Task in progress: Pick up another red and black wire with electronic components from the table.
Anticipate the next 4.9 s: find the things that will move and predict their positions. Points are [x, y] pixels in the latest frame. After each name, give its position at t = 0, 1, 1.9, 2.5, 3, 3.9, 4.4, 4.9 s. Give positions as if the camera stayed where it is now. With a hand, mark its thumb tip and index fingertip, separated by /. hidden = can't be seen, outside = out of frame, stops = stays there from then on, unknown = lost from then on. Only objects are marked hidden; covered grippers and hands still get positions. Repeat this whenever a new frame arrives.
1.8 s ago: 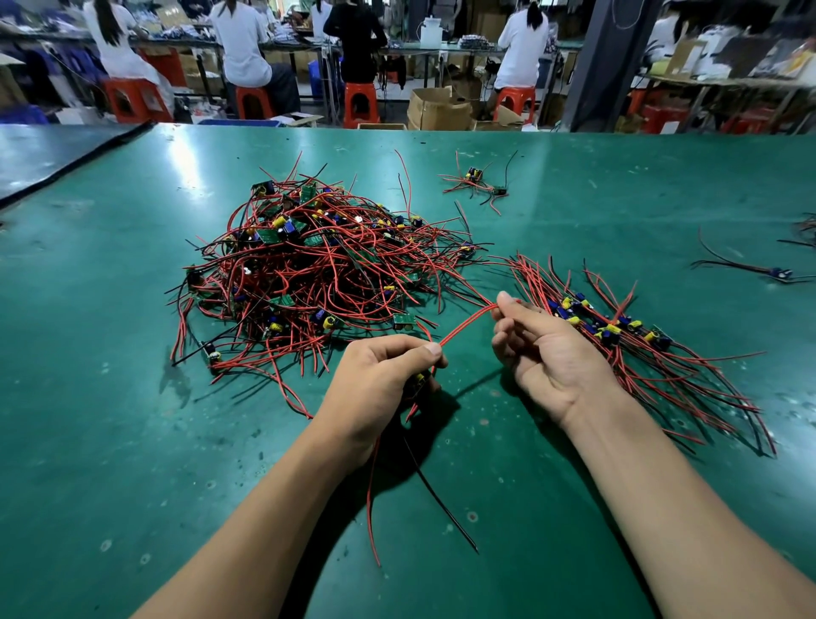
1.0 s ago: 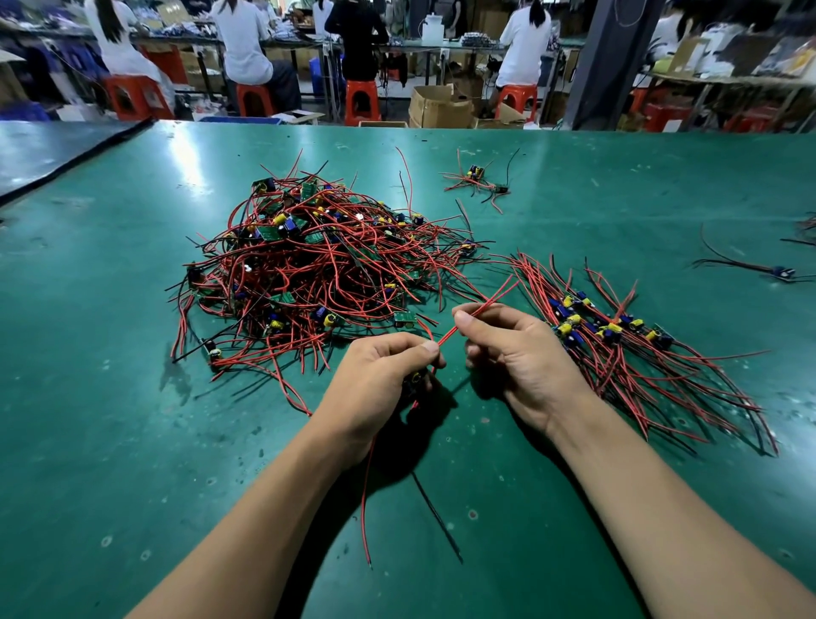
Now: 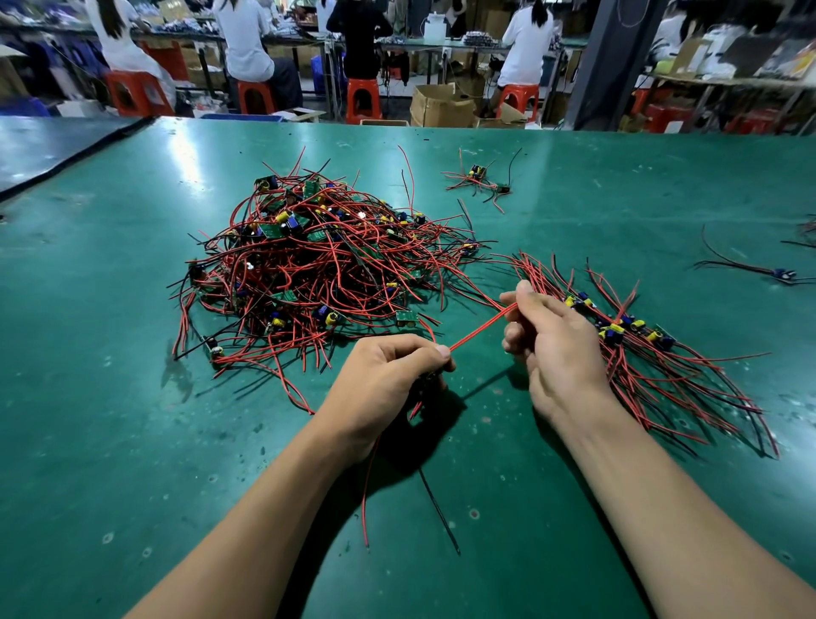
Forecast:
red and black wire with small circuit board: [426, 385] [432, 338] [434, 305] [429, 337] [440, 333] [450, 382] [449, 383] [444, 385]
left hand: [450, 352]/[455, 373] [427, 329]/[433, 307] [415, 322]/[425, 290] [429, 338]/[443, 327] [430, 334]/[456, 318] [465, 366]/[453, 367] [452, 357]/[468, 365] [454, 361]/[464, 374]
right hand: [520, 281]/[503, 298] [475, 310]/[474, 311] [456, 337]/[438, 351] [489, 284]/[466, 300] [454, 308]/[433, 331] [443, 336]/[442, 333] [442, 338]/[429, 337] [456, 313]/[443, 323]

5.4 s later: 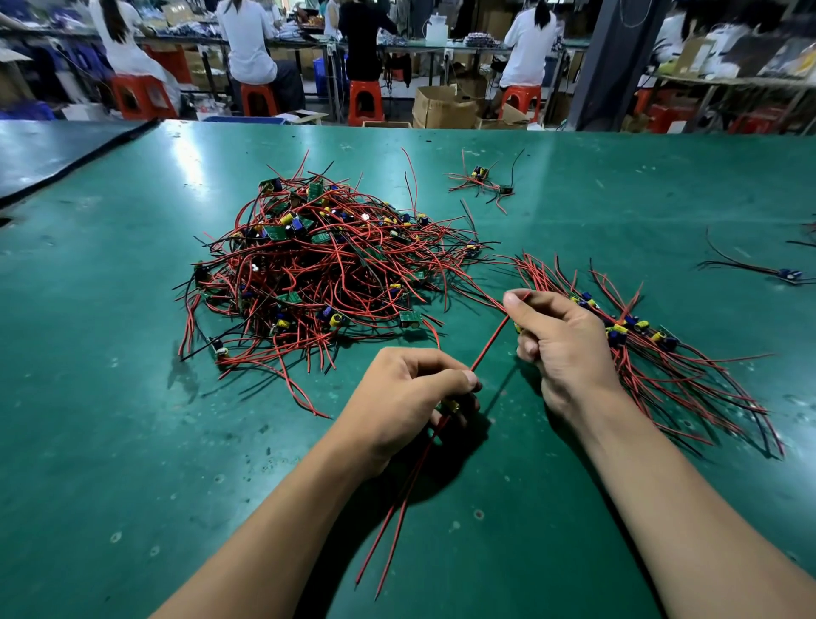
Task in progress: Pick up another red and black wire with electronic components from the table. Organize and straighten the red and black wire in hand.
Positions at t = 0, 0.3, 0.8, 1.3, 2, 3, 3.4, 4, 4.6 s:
red and black wire with small circuit board: [450, 405] [449, 404] [449, 397] [450, 370] [534, 302] hidden hidden hidden hidden
red and black wire with small circuit board: [411, 318] [411, 318] [411, 318] [411, 318] [411, 318] [427, 336] [447, 320] [459, 341] [458, 371]
left hand: [470, 381]/[477, 393] [470, 380]/[476, 393] [461, 364]/[469, 382] [397, 300]/[458, 336] [450, 355]/[430, 342] [490, 380]/[480, 392] [464, 348]/[465, 362] [466, 348]/[459, 351] [467, 354]/[472, 360]
right hand: [502, 296]/[511, 299] [517, 284]/[529, 305] [537, 269]/[512, 292] [517, 268]/[496, 303] [514, 298]/[536, 290] [453, 359]/[427, 314] [464, 313]/[450, 310] [453, 324]/[441, 334] [456, 325]/[445, 324]

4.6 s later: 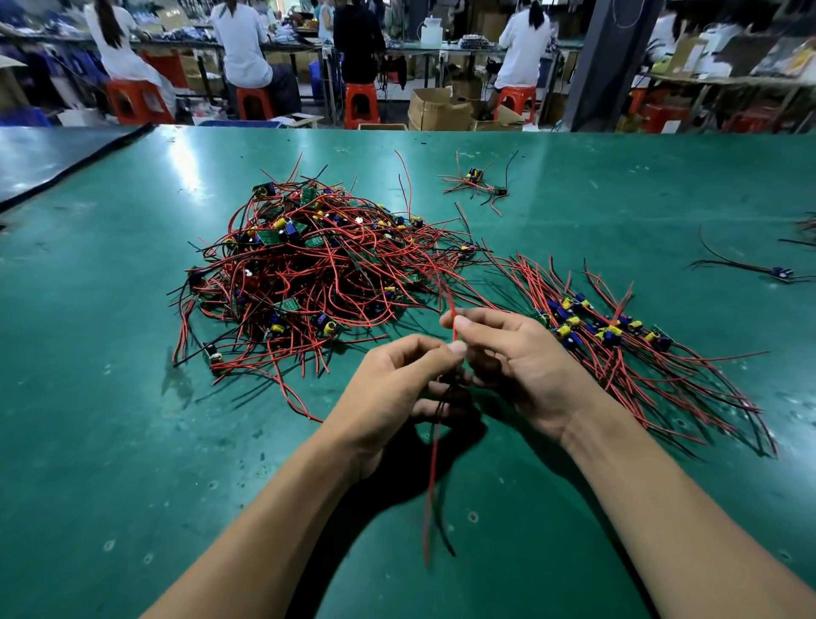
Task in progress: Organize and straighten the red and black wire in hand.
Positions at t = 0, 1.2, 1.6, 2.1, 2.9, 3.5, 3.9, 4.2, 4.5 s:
red and black wire with small circuit board: [451, 374] [431, 380] [441, 386] [427, 382] [430, 384] [437, 386] [434, 381] [433, 370] [421, 350]
left hand: [461, 356]/[465, 363] [447, 352]/[461, 366] [456, 353]/[468, 368] [441, 352]/[454, 362] [447, 354]/[459, 368] [456, 358]/[467, 373] [448, 347]/[462, 362] [441, 346]/[463, 350] [437, 325]/[432, 319]
right hand: [450, 327]/[438, 326] [453, 323]/[449, 318] [494, 287]/[501, 300] [501, 289]/[536, 303] [456, 318]/[450, 332] [516, 288]/[505, 304] [516, 275]/[480, 297] [476, 308]/[457, 322] [421, 372]/[411, 356]

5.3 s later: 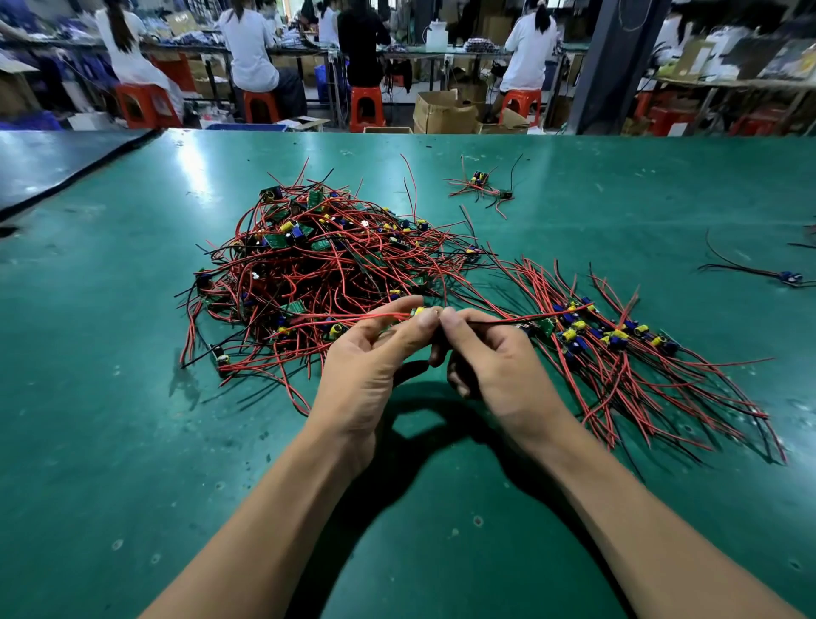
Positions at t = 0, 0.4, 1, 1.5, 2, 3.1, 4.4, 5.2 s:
red and black wire with small circuit board: [427, 315] [463, 328] [452, 382] [446, 381] [454, 387] [454, 399] [447, 393] [446, 405]
left hand: [436, 323]/[429, 307] [449, 332]/[469, 340] [469, 363]/[466, 361] [460, 368]/[456, 364] [457, 364]/[467, 372] [462, 382]/[470, 398] [451, 371]/[459, 384] [460, 382]/[465, 399]
right hand: [439, 312]/[430, 345] [467, 318]/[475, 358] [446, 340]/[465, 354] [457, 337]/[449, 348] [450, 347]/[436, 349] [493, 311]/[494, 310] [446, 342]/[435, 354] [513, 291]/[487, 307]

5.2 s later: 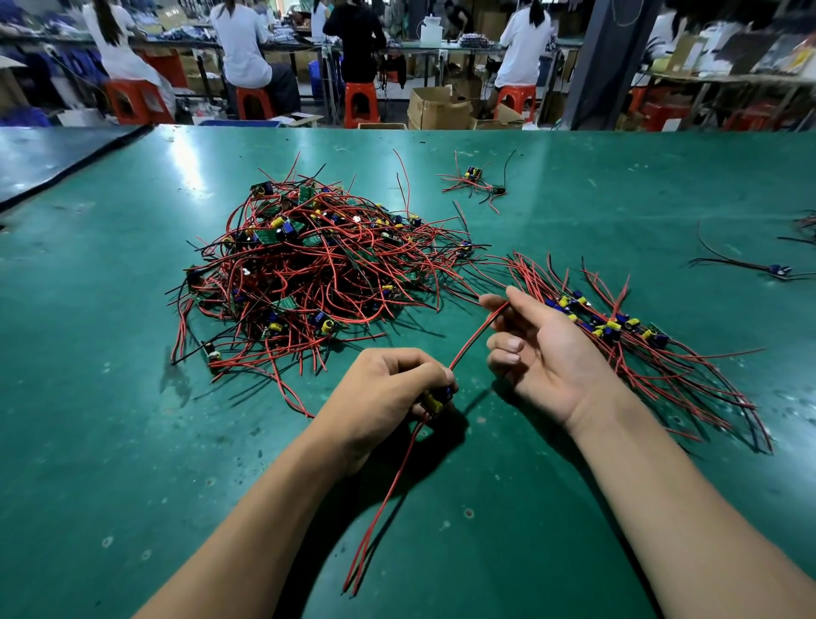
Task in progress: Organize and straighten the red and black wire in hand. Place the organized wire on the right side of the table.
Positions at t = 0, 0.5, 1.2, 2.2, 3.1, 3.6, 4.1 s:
red and black wire with small circuit board: [437, 398] [440, 359] [538, 310] hidden hidden hidden hidden
bundle of straightened red and black wires: [608, 332] [608, 332] [608, 332] [595, 323] [590, 332] [578, 329] [574, 321]
left hand: [451, 375]/[456, 392] [380, 298]/[451, 343] [384, 301]/[445, 339] [384, 304]/[446, 349] [386, 303]/[447, 349] [384, 303]/[445, 349] [421, 328]/[441, 353]
right hand: [503, 284]/[478, 300] [477, 279]/[455, 311] [514, 314]/[528, 283] [565, 298]/[578, 277] [530, 331]/[597, 286] [522, 336]/[598, 287] [516, 304]/[560, 275]

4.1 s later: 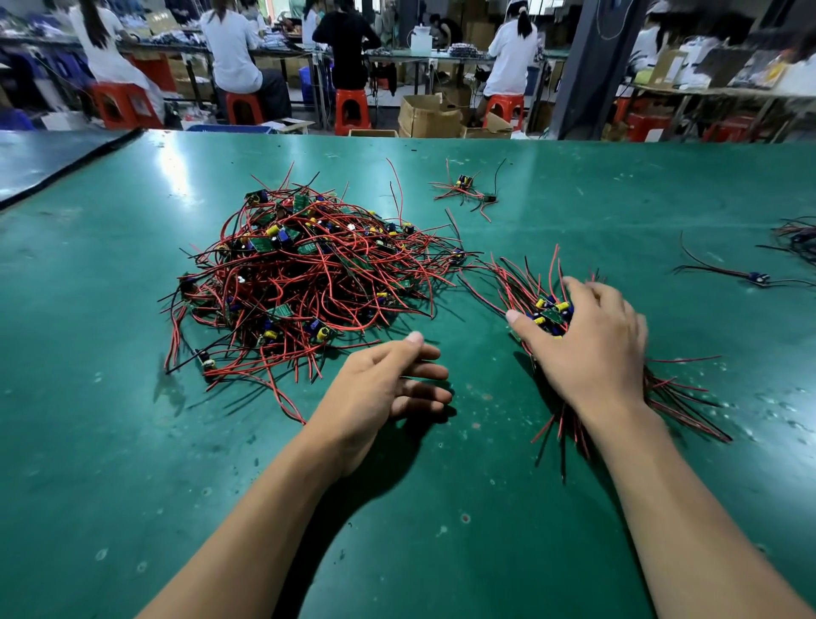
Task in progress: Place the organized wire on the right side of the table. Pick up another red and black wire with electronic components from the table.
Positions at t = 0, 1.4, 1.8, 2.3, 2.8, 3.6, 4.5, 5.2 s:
bundle of straightened red and black wires: [566, 328] [599, 329] stops
red and black wire with small circuit board: [319, 331] [319, 331] [322, 331] [385, 343] [447, 332] [435, 355] [455, 371] [445, 387]
left hand: [417, 335]/[437, 360] [380, 330]/[376, 310] [398, 338]/[412, 329] [477, 381]/[489, 387] [453, 374]/[448, 376] [432, 330]/[439, 350] [449, 366]/[458, 362] [443, 370]/[453, 373]
right hand: [509, 311]/[551, 283] [484, 346]/[501, 319] [458, 349]/[462, 323] [427, 377]/[398, 333] [439, 337]/[438, 322] [426, 327]/[417, 353] [443, 341]/[438, 329] [424, 353]/[413, 351]

